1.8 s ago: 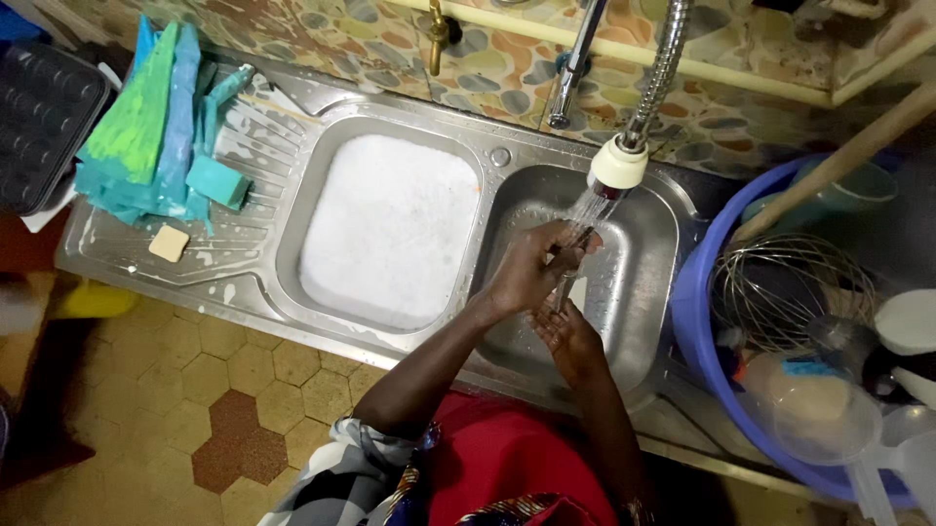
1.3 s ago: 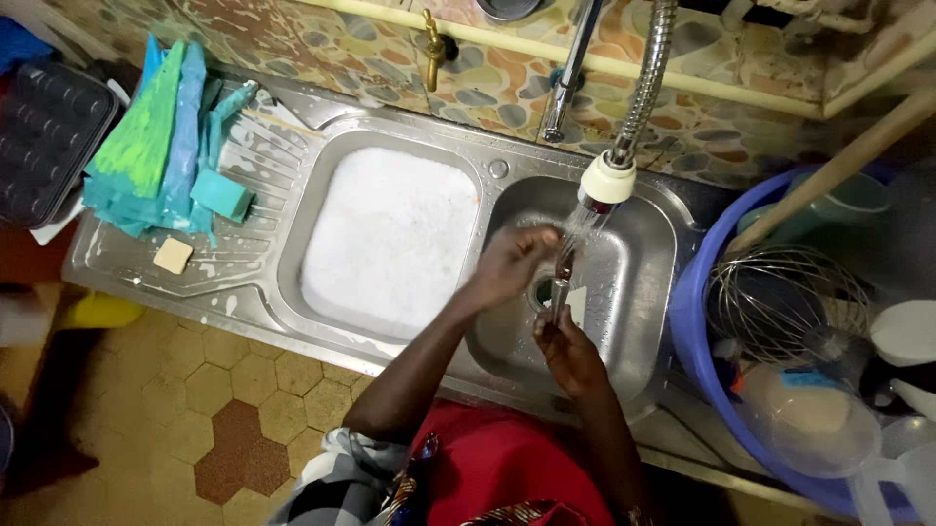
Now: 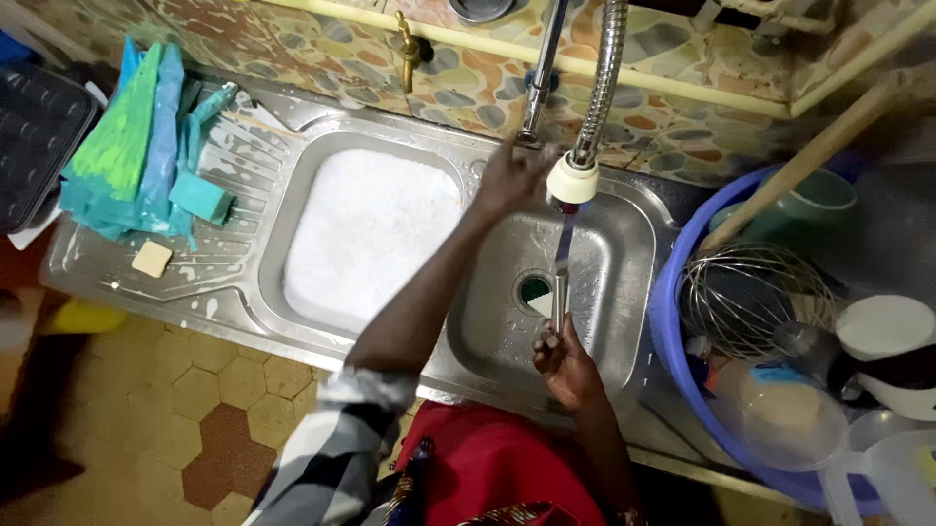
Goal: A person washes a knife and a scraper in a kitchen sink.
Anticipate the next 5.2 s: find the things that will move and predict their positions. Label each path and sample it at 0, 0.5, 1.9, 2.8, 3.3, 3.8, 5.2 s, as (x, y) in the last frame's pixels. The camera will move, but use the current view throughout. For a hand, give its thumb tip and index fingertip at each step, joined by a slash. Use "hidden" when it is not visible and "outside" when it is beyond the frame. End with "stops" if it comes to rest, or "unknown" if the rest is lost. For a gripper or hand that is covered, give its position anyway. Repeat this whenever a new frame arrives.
metal palette knife: (562, 273) (514, 309) (405, 339) (190, 464) outside outside outside
left hand: (552, 143)/(538, 150) (516, 308)/(513, 307) (384, 398)/(378, 377) outside outside outside outside
right hand: (570, 316)/(549, 324) (521, 322)/(509, 321) (436, 339)/(424, 330) (204, 497)/(205, 479) outside outside outside

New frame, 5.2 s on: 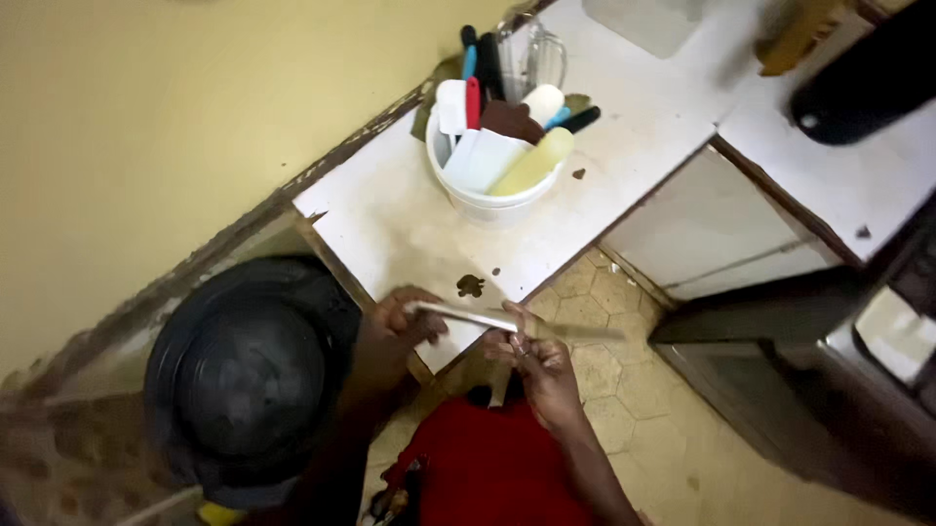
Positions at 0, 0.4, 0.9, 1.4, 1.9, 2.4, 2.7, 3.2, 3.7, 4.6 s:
metal palette knife: (513, 326) (374, 167) (473, 155) (444, 149) (444, 149) hidden hidden hidden hidden hidden
left hand: (435, 317)/(430, 301) (380, 163)/(369, 141) (481, 159)/(478, 146) (474, 171)/(472, 167) (618, 439)/(614, 441) outside outside outside outside outside
right hand: (514, 340)/(510, 307) (572, 334)/(559, 319) (614, 305)/(603, 293) (611, 322)/(601, 313) (625, 433)/(614, 423) outside outside outside outside outside

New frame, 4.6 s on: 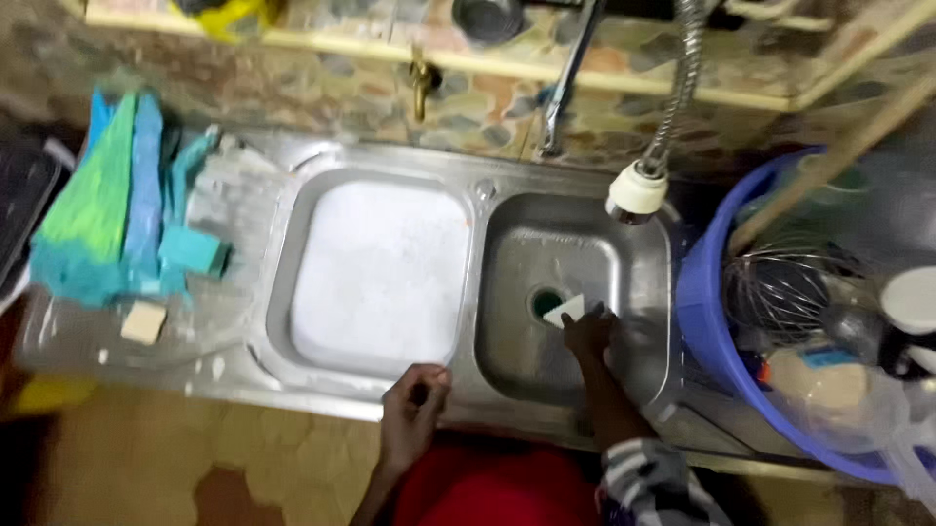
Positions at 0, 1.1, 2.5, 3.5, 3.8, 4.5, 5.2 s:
white triangular serrated scraper: (566, 311) (473, 338) (472, 345) (395, 385) (404, 373) (526, 361) (591, 348)
round green cap: (546, 302) (546, 302) (547, 301) (495, 189) (488, 188) (496, 186) (496, 186)
left hand: (444, 376)/(448, 378) (449, 347)/(456, 346) (448, 349)/(454, 352) (372, 391)/(379, 382) (380, 379)/(387, 371) (514, 343)/(502, 347) (547, 122)/(550, 149)
right hand: (562, 312)/(603, 301) (546, 318)/(554, 313) (567, 298)/(561, 318) (516, 181)/(507, 196) (510, 181)/(500, 196) (561, 312)/(515, 330) (622, 319)/(567, 314)

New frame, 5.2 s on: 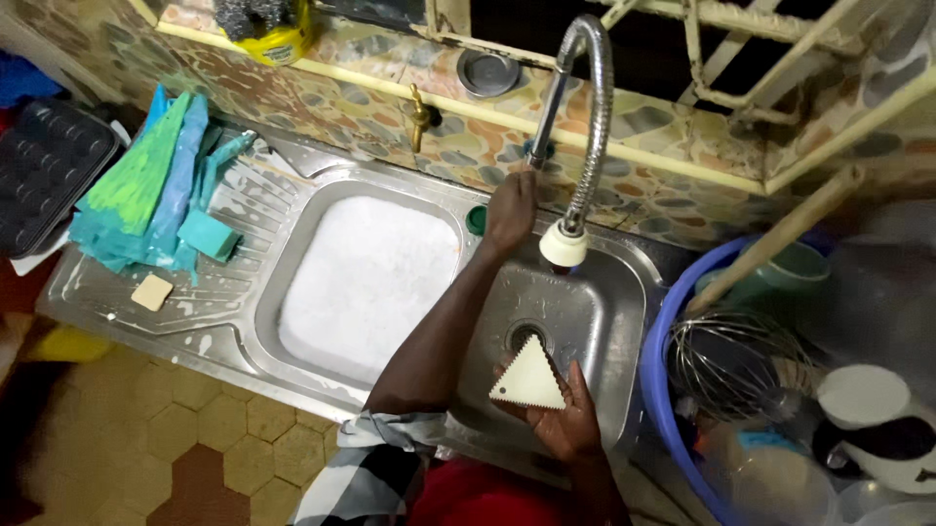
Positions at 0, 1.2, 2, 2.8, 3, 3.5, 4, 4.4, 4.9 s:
white triangular serrated scraper: (529, 378) (522, 326) (521, 323) (526, 296) (540, 312) (535, 306) (530, 316) (522, 300) (508, 305)
left hand: (529, 167)/(534, 191) (517, 168)/(528, 187) (556, 353)/(551, 317) (507, 294)/(519, 297) (528, 295)/(539, 291) (525, 293)/(517, 293) (497, 294)/(512, 294) (516, 314)/(500, 283) (483, 293)/(479, 283)
right hand: (575, 359)/(526, 346) (565, 309)/(523, 295) (556, 291)/(523, 285) (511, 361)/(518, 312) (533, 336)/(538, 298) (548, 323)/(552, 301) (550, 316)/(535, 320) (562, 308)/(550, 314) (515, 328)/(513, 326)

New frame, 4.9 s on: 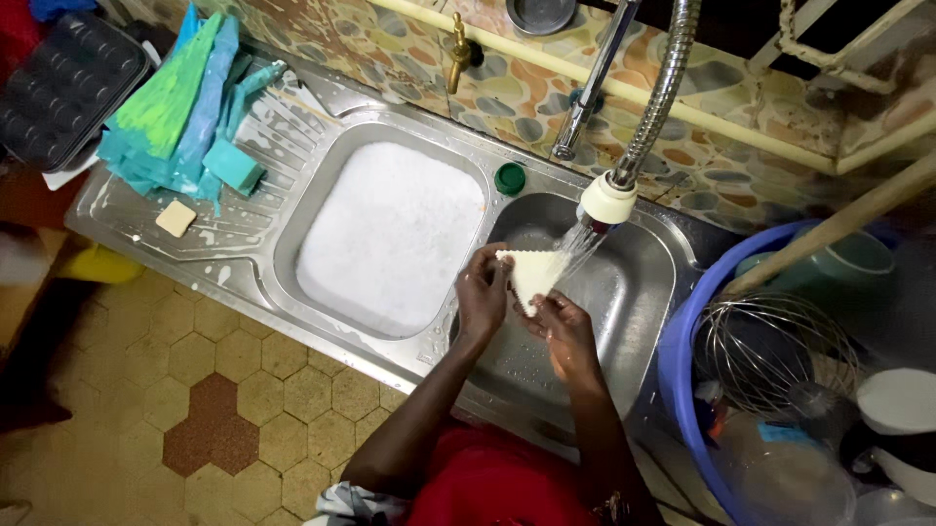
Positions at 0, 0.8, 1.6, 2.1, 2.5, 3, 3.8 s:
white triangular serrated scraper: (532, 275) (550, 281) (554, 279) (555, 271) (559, 278) (564, 286) (552, 271)
left hand: (508, 259)/(505, 248) (526, 263)/(531, 266) (526, 274)/(533, 267) (581, 322)/(576, 285) (548, 259)/(542, 242) (554, 273)/(558, 279) (575, 321)/(581, 296)
right hand: (536, 299)/(534, 297) (559, 292)/(554, 285) (571, 293)/(562, 285) (577, 292)/(563, 288) (541, 299)/(524, 292) (584, 280)/(575, 273) (580, 257)/(538, 241)

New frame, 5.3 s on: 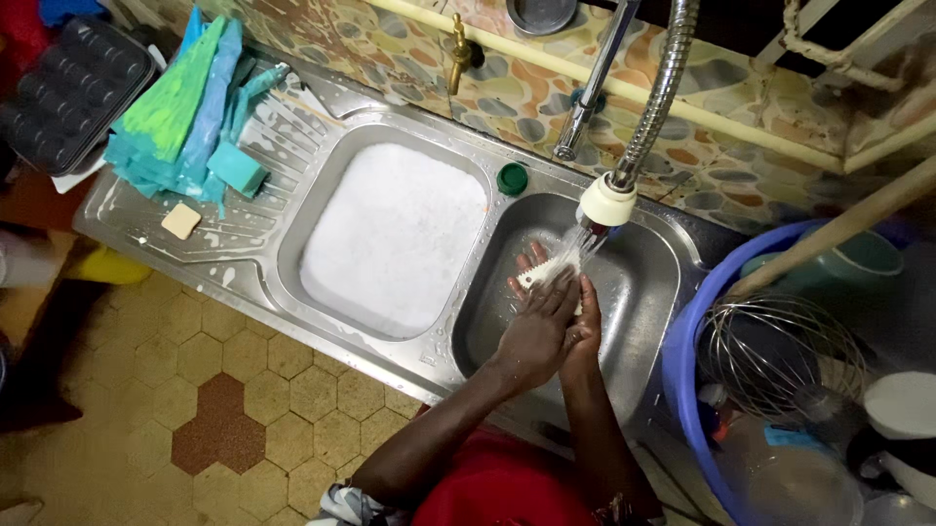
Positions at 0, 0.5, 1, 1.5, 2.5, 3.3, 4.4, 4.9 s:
white triangular serrated scraper: (551, 276) (541, 288) (543, 287) (548, 288) (559, 294) (560, 289) (552, 273) (564, 294)
left hand: (598, 324)/(581, 279) (539, 291)/(523, 264) (534, 292)/(531, 284) (533, 285)/(540, 295) (548, 300)/(540, 304) (538, 300)/(525, 271) (536, 283)/(546, 296) (544, 289)/(555, 305)
right hand: (580, 274)/(550, 248) (555, 286)/(548, 274) (554, 282)/(558, 276) (568, 279)/(562, 281) (583, 279)/(583, 274) (583, 273)/(572, 265) (530, 297)/(540, 259) (584, 268)/(608, 244)

